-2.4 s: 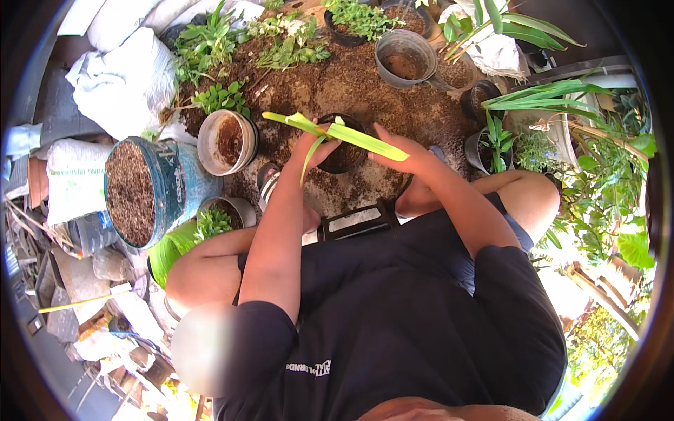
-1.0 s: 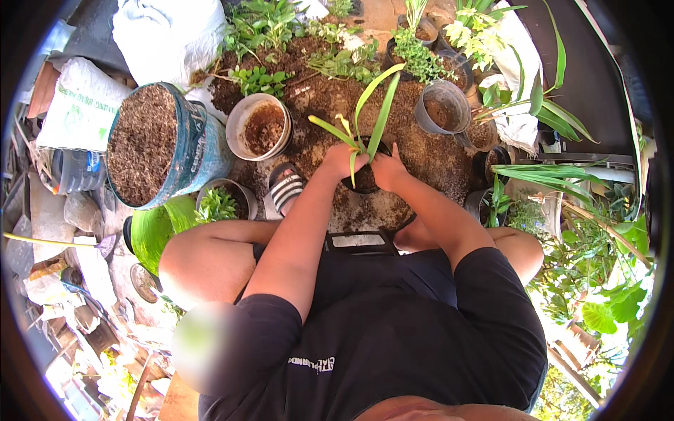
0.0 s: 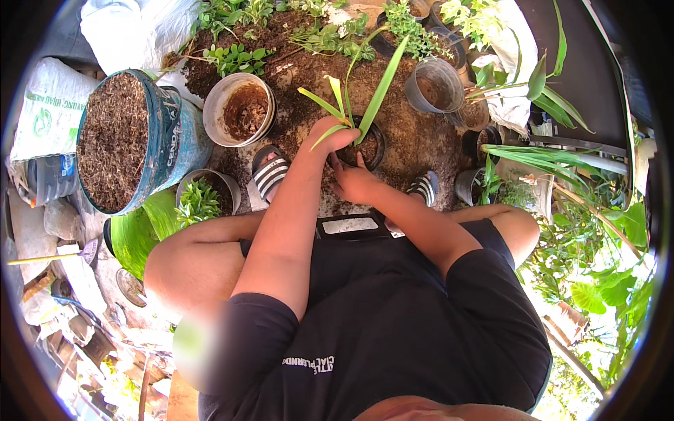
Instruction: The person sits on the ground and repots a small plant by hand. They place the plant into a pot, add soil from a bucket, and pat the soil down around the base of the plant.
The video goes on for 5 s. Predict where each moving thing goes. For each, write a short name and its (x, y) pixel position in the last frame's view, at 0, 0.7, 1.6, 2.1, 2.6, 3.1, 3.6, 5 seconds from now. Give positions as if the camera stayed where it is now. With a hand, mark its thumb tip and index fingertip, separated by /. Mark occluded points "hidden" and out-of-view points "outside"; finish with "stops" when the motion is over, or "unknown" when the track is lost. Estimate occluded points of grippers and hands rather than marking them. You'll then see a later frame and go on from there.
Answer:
black pot with long-leaved plant: (356, 143) (358, 145) (356, 148) (357, 148) (357, 148) (368, 148) (368, 148) (399, 119)
left hand: (357, 135)/(350, 134) (348, 134)/(346, 129) (351, 135)/(345, 125) (350, 134)/(342, 126) (352, 146)/(346, 132) (379, 178)/(385, 180) (427, 145)/(433, 154) (379, 94)/(373, 88)
right hand: (337, 189)/(335, 154) (308, 160)/(320, 136) (344, 185)/(356, 152) (336, 180)/(347, 169) (338, 181)/(346, 166) (437, 169)/(451, 140) (431, 157)/(438, 140) (430, 138)/(424, 139)

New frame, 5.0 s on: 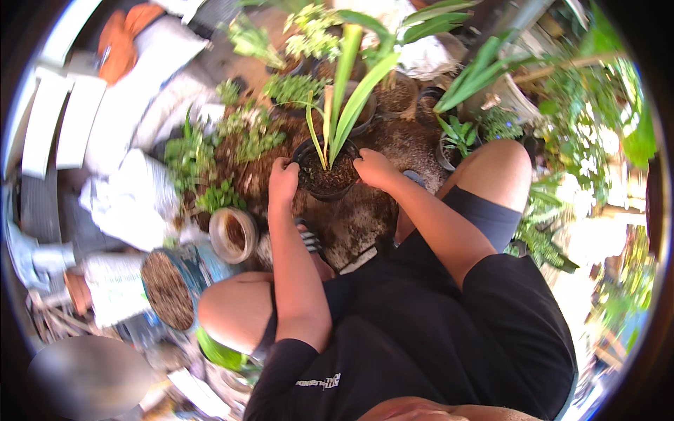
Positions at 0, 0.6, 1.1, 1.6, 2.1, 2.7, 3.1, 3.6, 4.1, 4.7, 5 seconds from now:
black pot with long-leaved plant: (326, 167) (475, 114) (551, 276) (480, 310) (446, 296) (448, 289) (446, 287) (448, 292) (507, 279) stops
small variegated plant in black nursery bag: hidden hidden hidden (489, 350) (489, 350) (489, 350) (489, 350) (489, 350) (484, 343) (481, 360) (504, 333)
left hand: (295, 166)/(294, 162) (430, 56)/(434, 47) (555, 237)/(561, 227) (485, 286)/(491, 280) (447, 275)/(451, 270) (447, 270)/(449, 264) (450, 271)/(452, 264) (463, 285)/(467, 276) (484, 286)/(495, 282) (428, 265)/(448, 243) (440, 273)/(459, 239)
right hand: (358, 160)/(361, 162) (518, 161)/(513, 162) (554, 317)/(551, 307) (475, 335)/(478, 332) (442, 316)/(442, 312) (446, 304)/(446, 299) (442, 304)/(440, 300) (424, 320)/(427, 318) (447, 310)/(449, 322) (425, 358)/(440, 357) (485, 345)/(510, 338)

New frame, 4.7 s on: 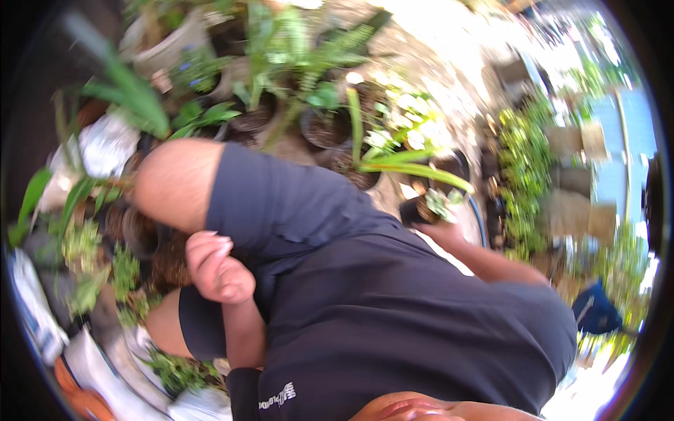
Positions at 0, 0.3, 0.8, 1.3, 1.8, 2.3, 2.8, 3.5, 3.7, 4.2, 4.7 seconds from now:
small variegated plant in black nursery bag: (428, 208) (381, 197) (140, 367) (144, 408) (121, 376) (124, 380) (112, 224) (195, 135) (203, 129) (231, 130) hidden
left hand: (234, 282)/(229, 239) (262, 255)/(230, 222) (177, 309)/(147, 315) (208, 323)/(174, 319) (211, 302)/(159, 299) (211, 290)/(161, 283) (182, 297)/(154, 298) (188, 291)/(180, 286) (191, 286)/(183, 283) (204, 279)/(194, 275) (203, 256)/(200, 253)
right hand: (418, 230)/(428, 209) (416, 188)/(427, 149) (176, 329)/(116, 301) (206, 333)/(154, 316) (198, 314)/(134, 283) (205, 311)/(142, 264) (153, 242)/(120, 168) (252, 168)/(254, 139) (248, 159)/(250, 130) (266, 162)/(270, 138) (240, 119)/(236, 112)

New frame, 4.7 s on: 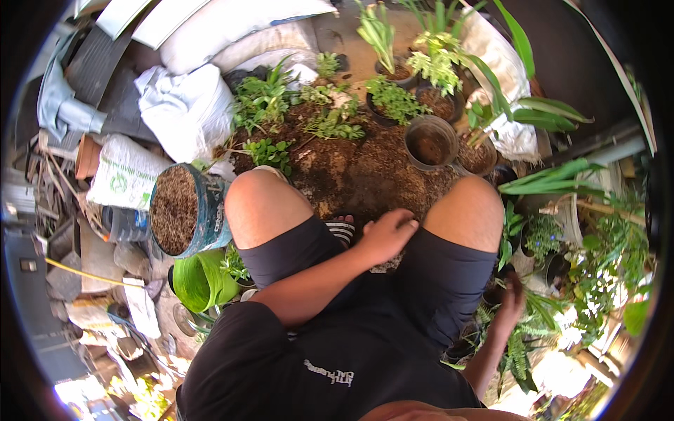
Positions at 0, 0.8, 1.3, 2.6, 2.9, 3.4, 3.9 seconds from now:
gray plastic pot with reddish soil residue: (431, 142) (431, 142) (431, 142) (439, 146) (407, 164) (389, 186) (406, 192)
left hand: (414, 223)/(410, 213) (345, 180)/(380, 178) (353, 199)/(352, 195) (374, 217)/(373, 215) (371, 216)/(367, 211) (366, 201)/(353, 191) (389, 220)/(377, 206)
right hand: (511, 284)/(513, 274) (356, 200)/(368, 172) (376, 187)/(384, 184) (450, 169)/(454, 171) (432, 184)/(435, 189) (423, 198)/(429, 197) (428, 200)/(437, 196)

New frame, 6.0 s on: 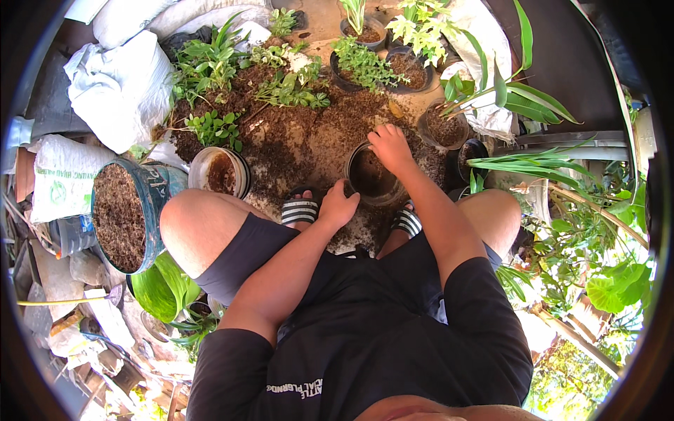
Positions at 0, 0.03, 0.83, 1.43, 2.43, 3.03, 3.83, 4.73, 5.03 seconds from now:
gray plastic pot with reddish soil residue: (374, 173) (374, 172) (379, 154) (308, 151) (336, 147) stops
gray plastic pot: hidden hidden hidden (373, 157) (398, 116) stops
left hand: (356, 195)/(343, 182) (356, 194)/(343, 182) (339, 152)/(341, 154) (292, 173)/(298, 176) (335, 170)/(326, 174) (252, 141)/(241, 119) (295, 164)/(283, 144) (235, 211)/(217, 183) (135, 315)/(117, 297)
right hand: (375, 148)/(372, 140) (375, 148)/(372, 140) (419, 141)/(420, 119) (397, 159)/(400, 159) (376, 155)/(381, 144) (410, 180)/(415, 163) (381, 214)/(386, 199) (291, 181)/(289, 152) (292, 172)/(299, 160)

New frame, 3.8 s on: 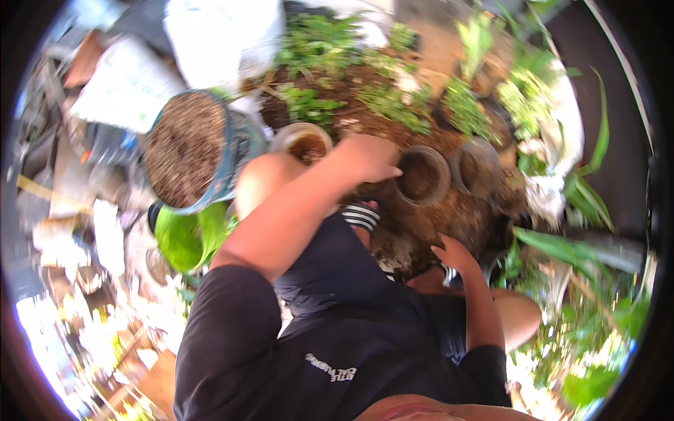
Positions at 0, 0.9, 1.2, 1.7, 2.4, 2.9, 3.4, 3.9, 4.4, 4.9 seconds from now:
stack of white plastic pots: (302, 146) (302, 146) (302, 146) (302, 146) (290, 106) (281, 113) (281, 126) stops
left hand: (394, 176)/(386, 153) (344, 197)/(333, 163) (188, 261)/(173, 233) (154, 202)/(150, 202) (155, 187)/(156, 185) (156, 183)/(154, 182) (148, 185)/(148, 183) (154, 188)/(147, 190) (160, 182)/(152, 192) (251, 238)/(245, 241)
right hand: (432, 248)/(439, 236) (379, 189)/(383, 162) (377, 180)/(383, 172) (336, 161)/(352, 164) (311, 115)/(322, 112) (288, 123)/(293, 128) (310, 171)/(312, 173) (285, 179)/(286, 176) (304, 202)/(307, 206) (346, 206)/(347, 212)

